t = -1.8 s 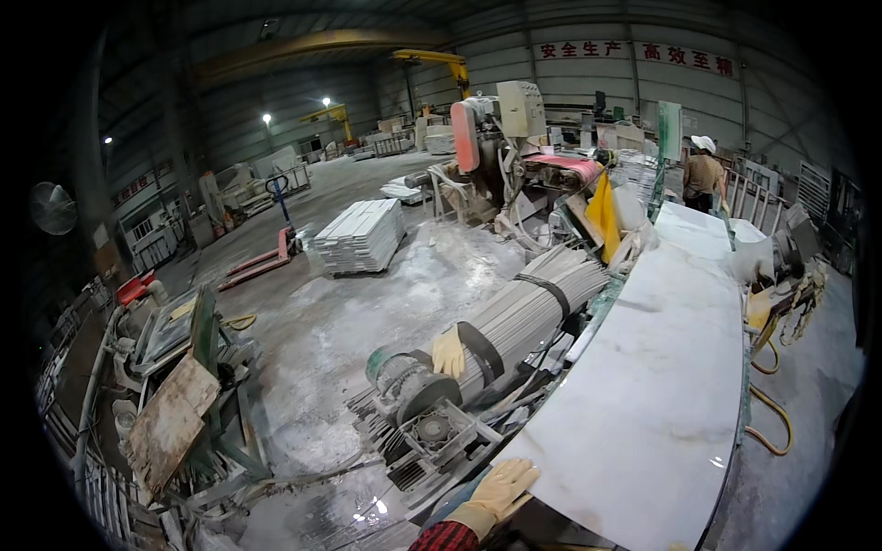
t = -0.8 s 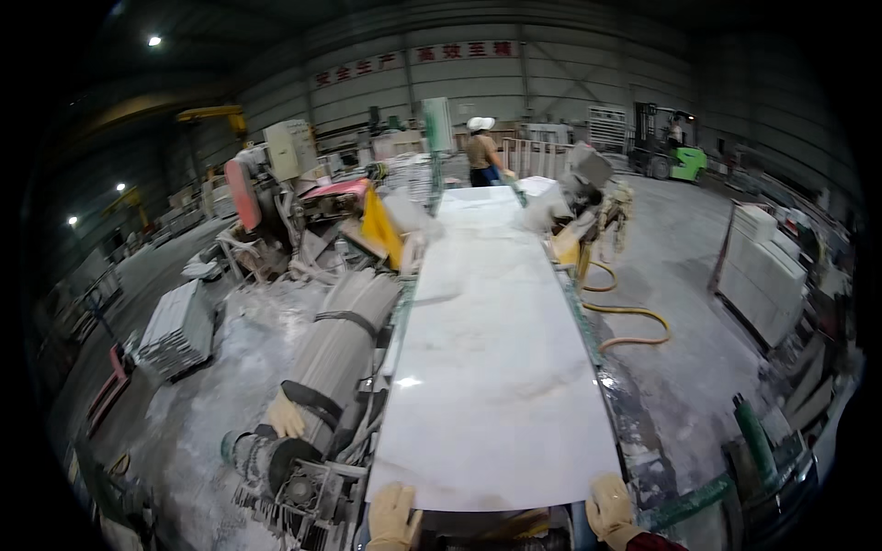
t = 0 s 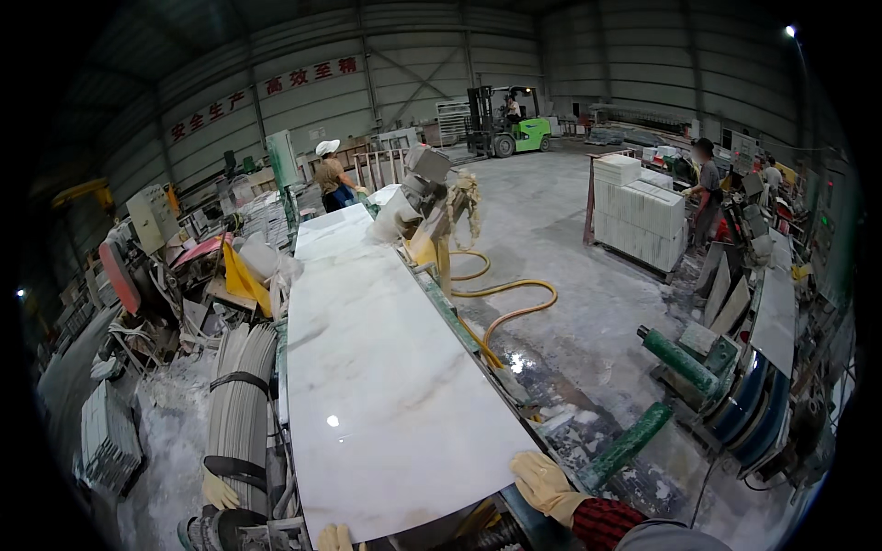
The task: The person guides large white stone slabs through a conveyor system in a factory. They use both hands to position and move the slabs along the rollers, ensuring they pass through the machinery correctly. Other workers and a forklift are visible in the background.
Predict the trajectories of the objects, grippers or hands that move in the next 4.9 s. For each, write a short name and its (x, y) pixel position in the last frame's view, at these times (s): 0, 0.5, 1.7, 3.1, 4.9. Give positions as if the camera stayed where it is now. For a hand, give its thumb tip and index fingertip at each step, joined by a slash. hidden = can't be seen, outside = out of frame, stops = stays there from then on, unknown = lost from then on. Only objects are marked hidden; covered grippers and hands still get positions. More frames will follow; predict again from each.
white marble slab: (405, 461) (404, 463) (407, 461) (401, 472) (464, 538)
left hand: (358, 545)/(341, 525) (362, 548)/(342, 527) outside/(346, 533) outside/(352, 541) (421, 522)/(409, 517)
right hand: (519, 479)/(516, 465) (520, 481)/(517, 467) (524, 487)/(522, 475) (518, 473)/(514, 458) outside

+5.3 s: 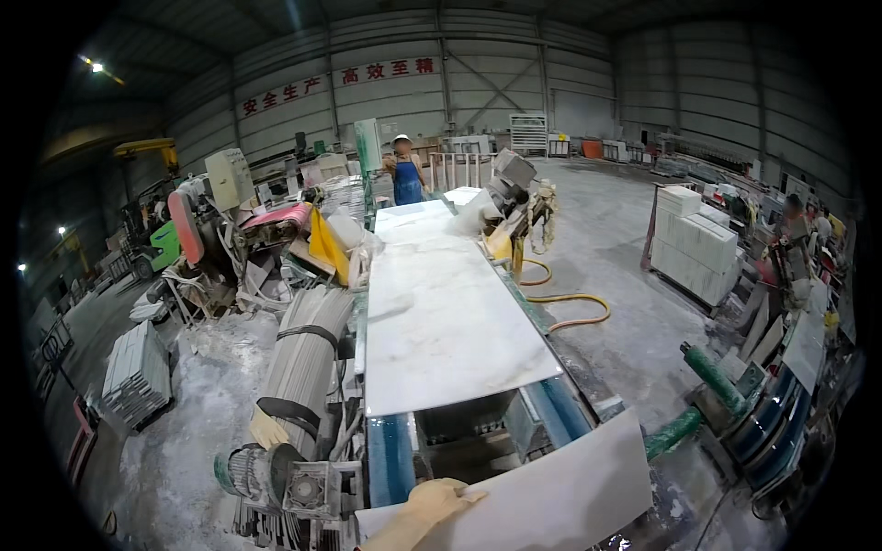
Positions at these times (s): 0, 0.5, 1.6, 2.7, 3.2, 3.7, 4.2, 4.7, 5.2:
white marble slab: (537, 499) (682, 433) (761, 443) (770, 421) (771, 421) (776, 411) (792, 396) (781, 406) hidden
left hand: (481, 495)/(462, 495) (607, 445)/(591, 457) (739, 420)/(725, 432) (734, 425)/(725, 437) (740, 423)/(734, 436) (738, 421)/(733, 434) (690, 455)/(693, 458) (647, 521)/(643, 527) outside
right hand: outside (692, 485)/(688, 481) (773, 468)/(782, 454) (771, 466)/(763, 471) (768, 473)/(755, 486) (763, 474)/(765, 469) (744, 431)/(747, 417) (760, 450)/(761, 440) (676, 456)/(677, 440)

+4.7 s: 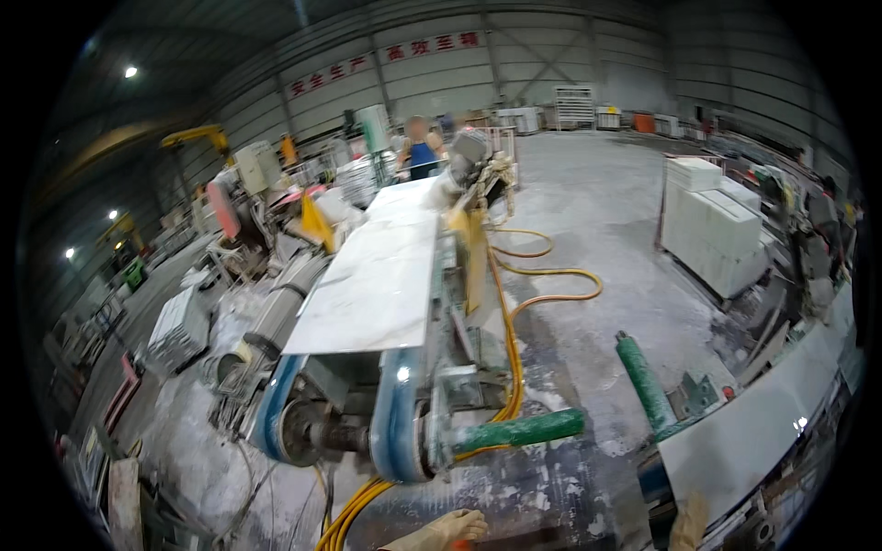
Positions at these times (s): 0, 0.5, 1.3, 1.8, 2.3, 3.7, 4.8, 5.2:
left hand: (477, 513)/(481, 520) (365, 497)/(378, 502) (269, 453)/(282, 459) (287, 402)/(286, 392) (313, 377)/(308, 362) (309, 387)/(305, 371) (307, 389)/(303, 373) (308, 393)/(304, 379)
right hand: (680, 504)/(689, 489) (533, 458)/(537, 441) (420, 369)/(423, 352) (421, 363)/(423, 348) (436, 358)/(440, 345) (415, 363)/(418, 348) (414, 365)/(417, 351) (408, 364)/(412, 350)

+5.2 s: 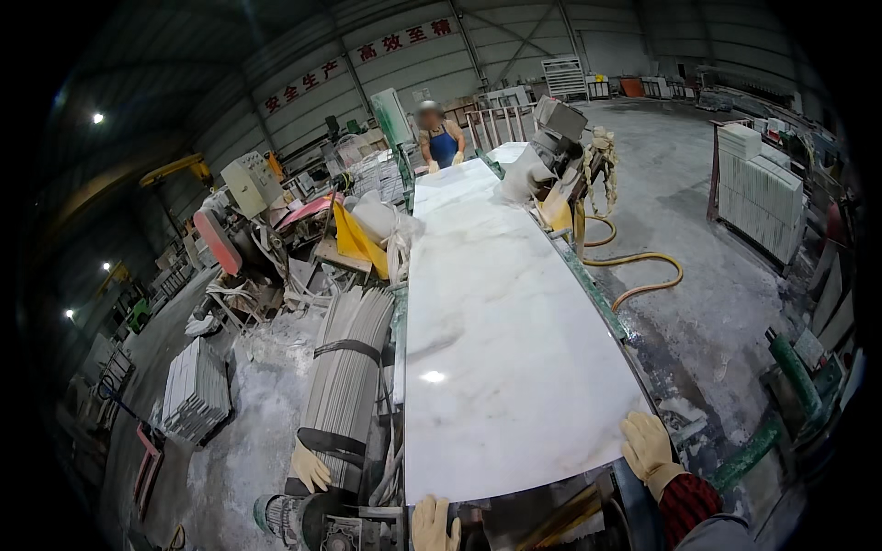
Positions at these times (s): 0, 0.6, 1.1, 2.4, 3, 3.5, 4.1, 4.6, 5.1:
left hand: (457, 517)/(441, 497) (457, 520)/(442, 500) (459, 522)/(445, 502) (464, 521)/(448, 503) (466, 523)/(450, 505) (464, 526)/(448, 509) (460, 530)/(448, 513) (457, 536)/(446, 518) (455, 536)/(444, 518)
right hand: (625, 443)/(626, 424) (628, 444)/(628, 426) (630, 446)/(629, 428) (633, 440)/(633, 420) (637, 444)/(637, 424) (637, 449)/(637, 428) (641, 445)/(639, 428) (641, 449)/(639, 436) (637, 461)/(636, 446)

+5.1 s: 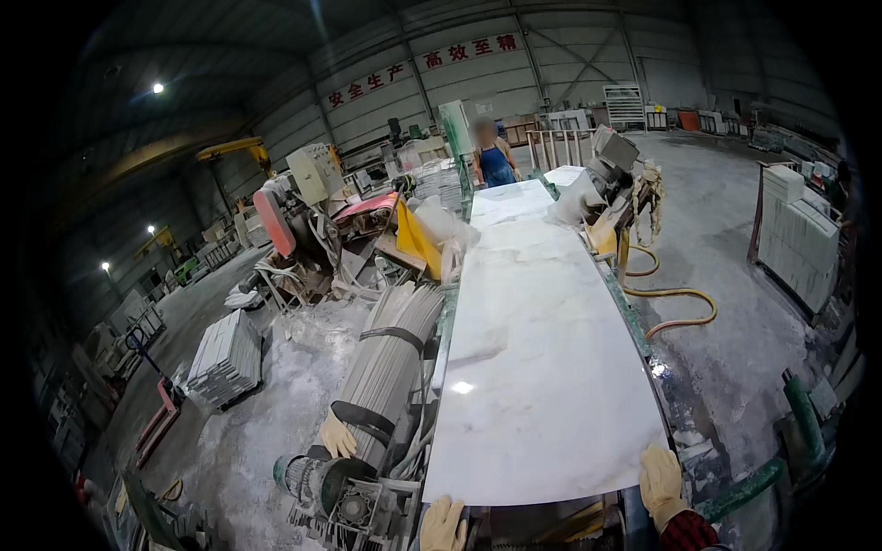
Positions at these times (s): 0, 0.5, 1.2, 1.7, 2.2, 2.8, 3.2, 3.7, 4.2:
white marble slab: (546, 435) (551, 436) (540, 440) (541, 441) (541, 445) (539, 448) (537, 451) stops
left hand: (466, 520)/(460, 501) (470, 521)/(465, 502) (471, 523)/(464, 505) (472, 525)/(463, 508) (471, 528)/(464, 511) (471, 531)/(463, 513) (470, 533)/(462, 515) stops

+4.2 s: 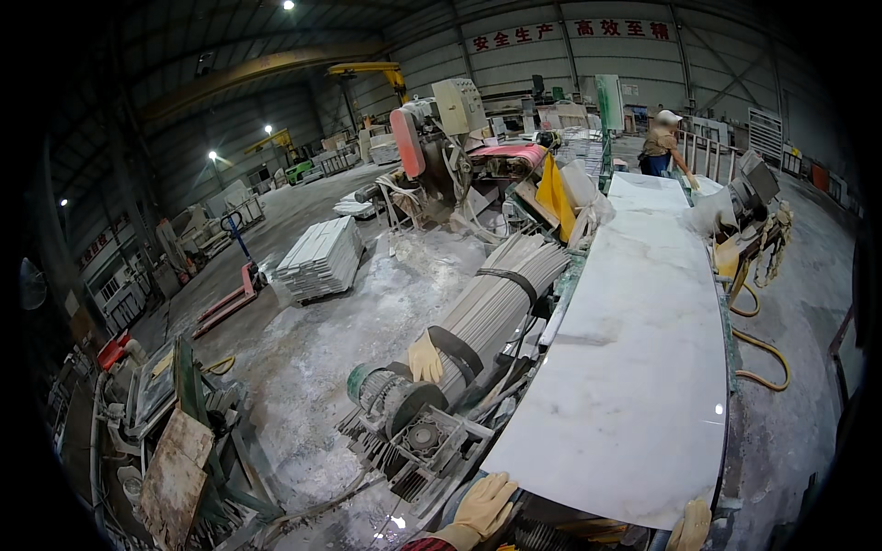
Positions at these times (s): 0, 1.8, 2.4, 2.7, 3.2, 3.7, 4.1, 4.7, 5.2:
white marble slab: (611, 444) (589, 508) (586, 546) outside hidden hidden hidden hidden hidden
left hand: (512, 502)/(514, 483) (507, 528)/(522, 503) (575, 502)/(568, 480) (552, 521)/(542, 500) outside unknown
right hand: (687, 514)/(693, 502) outside/(571, 543) outside outside unknown

